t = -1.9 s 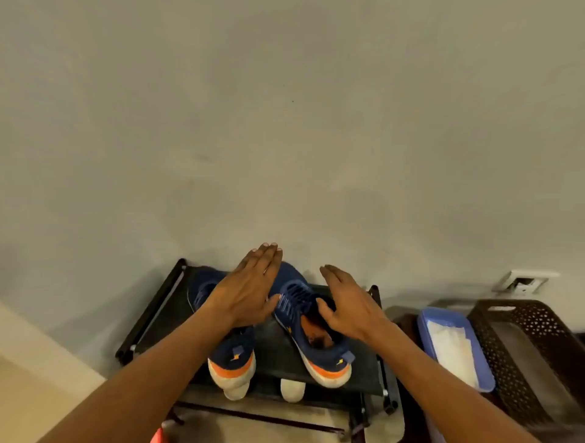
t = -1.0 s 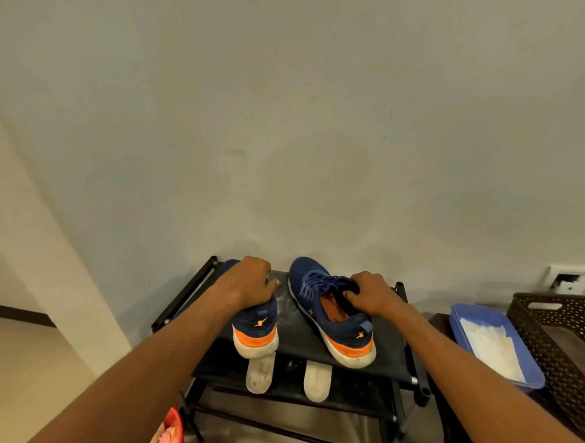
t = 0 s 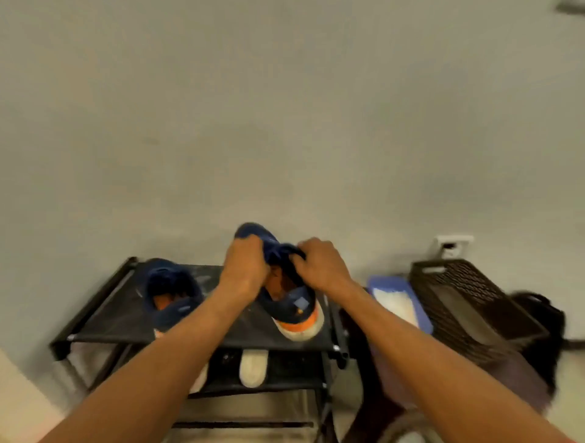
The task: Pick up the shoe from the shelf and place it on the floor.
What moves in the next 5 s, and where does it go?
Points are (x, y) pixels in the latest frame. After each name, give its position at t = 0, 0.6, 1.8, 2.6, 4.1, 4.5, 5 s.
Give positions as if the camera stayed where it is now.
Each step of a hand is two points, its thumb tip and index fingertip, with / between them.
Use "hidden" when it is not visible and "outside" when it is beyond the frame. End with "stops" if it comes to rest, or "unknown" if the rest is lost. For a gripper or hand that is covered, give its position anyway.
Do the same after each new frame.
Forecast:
navy and orange sneaker: (283, 283) outside outside hidden hidden outside outside
navy and orange sneaker: (168, 294) (168, 294) (168, 294) (168, 294) outside outside outside
left hand: (265, 260)/(262, 257) outside outside (207, 228)/(209, 229) outside outside outside
right hand: (292, 257)/(299, 264) outside outside (296, 250)/(289, 250) outside outside outside

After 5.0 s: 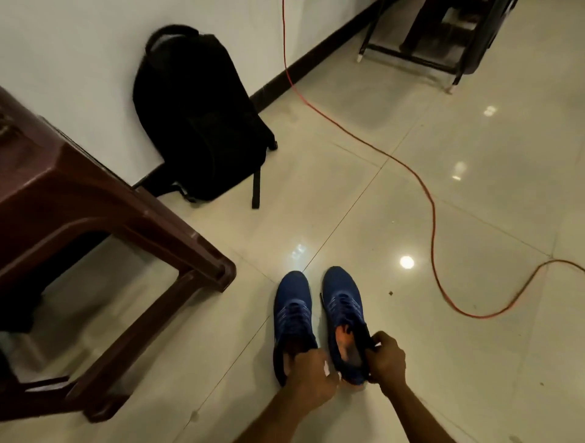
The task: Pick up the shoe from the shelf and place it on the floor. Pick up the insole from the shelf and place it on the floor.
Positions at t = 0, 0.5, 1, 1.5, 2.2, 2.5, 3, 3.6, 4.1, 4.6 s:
navy and orange sneaker: (346, 324) (339, 341) hidden hidden hidden hidden hidden hidden hidden hidden
left hand: (338, 372)/(332, 373) (316, 328)/(309, 331) unknown
right hand: (368, 354)/(369, 354) (359, 319)/(371, 315) unknown

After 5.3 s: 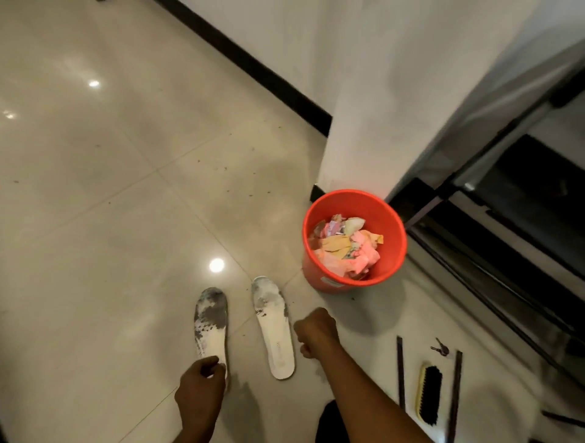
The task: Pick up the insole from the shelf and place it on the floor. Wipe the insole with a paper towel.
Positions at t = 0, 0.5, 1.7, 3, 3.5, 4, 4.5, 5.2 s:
white insole with light grey toe: (273, 327) (273, 327) (273, 327) (273, 327) (273, 327) (273, 327) (273, 327) (278, 286)
white paper towel: hidden hidden outside hidden hidden (393, 119) (287, 309) (291, 326)
left hand: (222, 366)/(221, 360) (376, 180)/(379, 166) outside unknown
right hand: (298, 335)/(300, 329) (514, 194)/(503, 199) outside unknown

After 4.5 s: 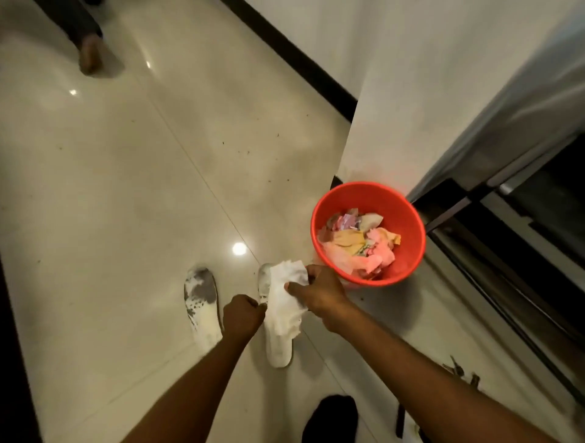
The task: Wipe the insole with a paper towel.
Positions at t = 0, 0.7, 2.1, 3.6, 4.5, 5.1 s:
white insole with light grey toe: (277, 340) (284, 273) hidden hidden hidden hidden
white paper towel: (286, 298) (289, 317) hidden hidden hidden hidden
left hand: (265, 307)/(259, 321) (276, 309)/(269, 306) unknown

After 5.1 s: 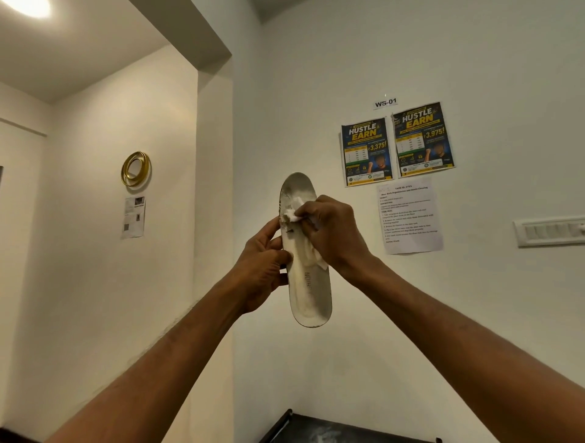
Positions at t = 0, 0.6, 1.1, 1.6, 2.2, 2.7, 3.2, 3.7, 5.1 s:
white insole with light grey toe: (303, 251) (294, 247) (286, 248) (293, 248) (289, 244) (288, 236) (281, 234) (273, 235) (267, 233)
white paper towel: (294, 216) (275, 235) (275, 243) (291, 230) (293, 243) (287, 224) (289, 279) (292, 303) (309, 332)
left hand: (292, 261)/(291, 216) (284, 251)/(284, 216) (280, 255)/(275, 218) (280, 261)/(280, 216) (281, 255)/(281, 222) (272, 233)/(282, 221) (271, 236)/(275, 219) (265, 250)/(268, 227) (255, 244)/(261, 224)
right hand: (298, 222)/(295, 212) (281, 248)/(276, 241) (284, 255)/(277, 249) (295, 234)/(295, 228) (295, 242)/(294, 239) (286, 233)/(286, 225) (275, 249)/(271, 240) (270, 268)/(267, 263) (282, 302)/(273, 297)

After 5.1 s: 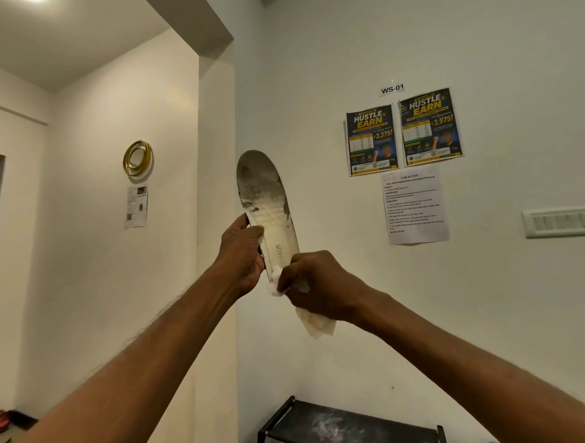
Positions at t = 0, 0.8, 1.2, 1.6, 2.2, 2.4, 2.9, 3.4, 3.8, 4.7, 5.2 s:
white insole with light grey toe: (271, 220) (271, 221) (273, 226) (275, 234) (283, 241) (282, 242) (286, 246) (286, 246) (285, 245) (276, 247) (273, 248)
white paper towel: (314, 320) (325, 319) (317, 299) (316, 279) (288, 234) (310, 254) (288, 199) (296, 209) (285, 209) (281, 253) (278, 262)
left hand: (258, 231)/(265, 212) (261, 232)/(264, 211) (262, 237)/(265, 215) (266, 244)/(271, 222) (274, 252)/(277, 221) (274, 252)/(276, 222) (277, 256)/(276, 225) (278, 254)/(276, 222) (276, 250)/(276, 219) (269, 246)/(268, 217) (259, 241)/(269, 221)
right hand: (286, 290)/(278, 285) (301, 284)/(288, 284) (294, 264)/(290, 261) (288, 244)/(286, 241) (287, 233)/(287, 230) (295, 227)/(294, 224) (289, 208)/(290, 201) (289, 186)/(287, 182) (277, 191)/(276, 188) (261, 223)/(262, 217) (260, 236)/(258, 230)

